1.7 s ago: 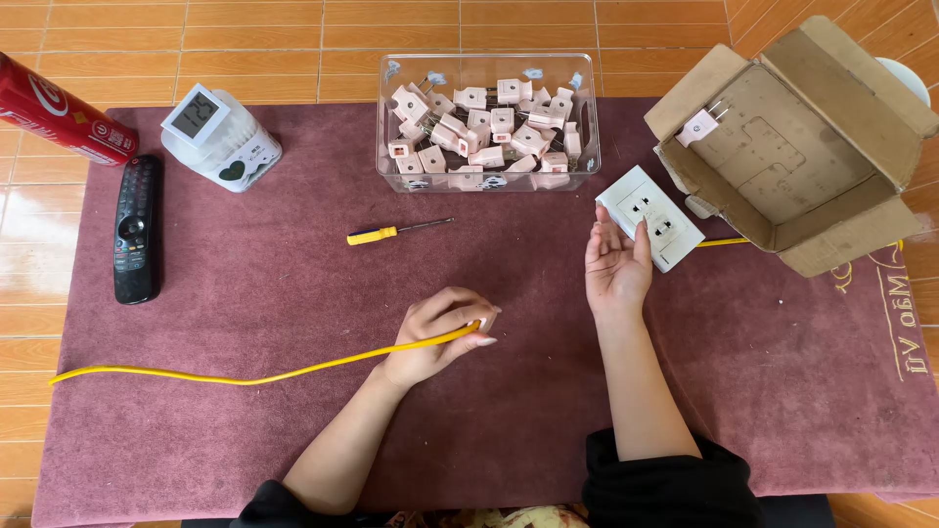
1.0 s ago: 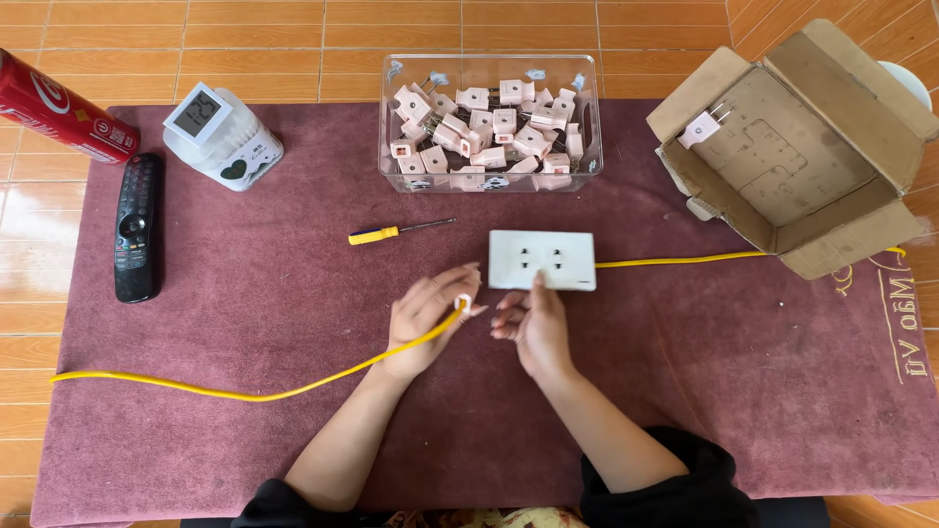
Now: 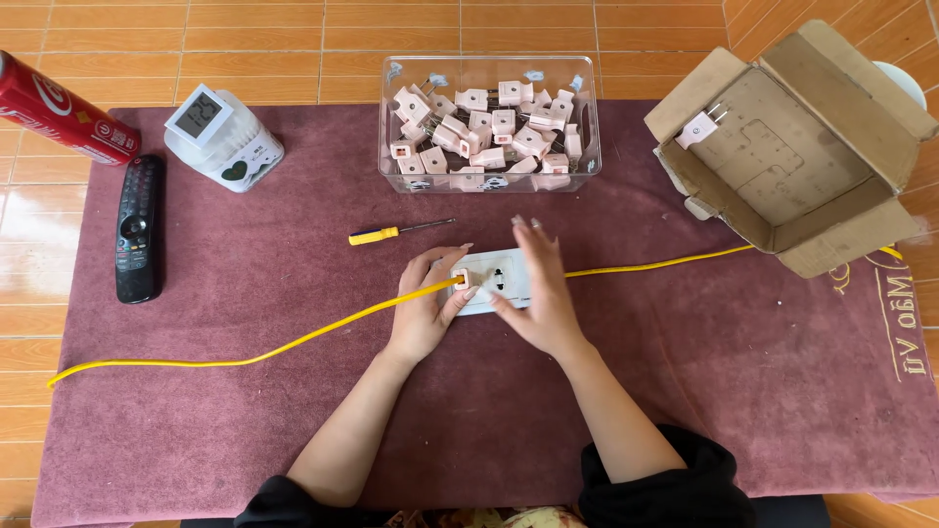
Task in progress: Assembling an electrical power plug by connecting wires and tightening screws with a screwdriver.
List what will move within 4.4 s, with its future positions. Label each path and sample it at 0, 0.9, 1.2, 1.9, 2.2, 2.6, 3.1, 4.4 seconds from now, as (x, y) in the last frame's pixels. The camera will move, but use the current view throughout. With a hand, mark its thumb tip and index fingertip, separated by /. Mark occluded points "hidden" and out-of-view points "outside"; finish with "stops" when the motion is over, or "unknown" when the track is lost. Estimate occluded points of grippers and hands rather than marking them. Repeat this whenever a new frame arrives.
left hand: (477, 291)/(469, 250) (485, 323)/(474, 248) stops
right hand: (485, 290)/(514, 224) (492, 282)/(498, 243) (494, 281)/(499, 244) (483, 299)/(496, 244) (480, 312)/(496, 244) (478, 324)/(495, 243) stops

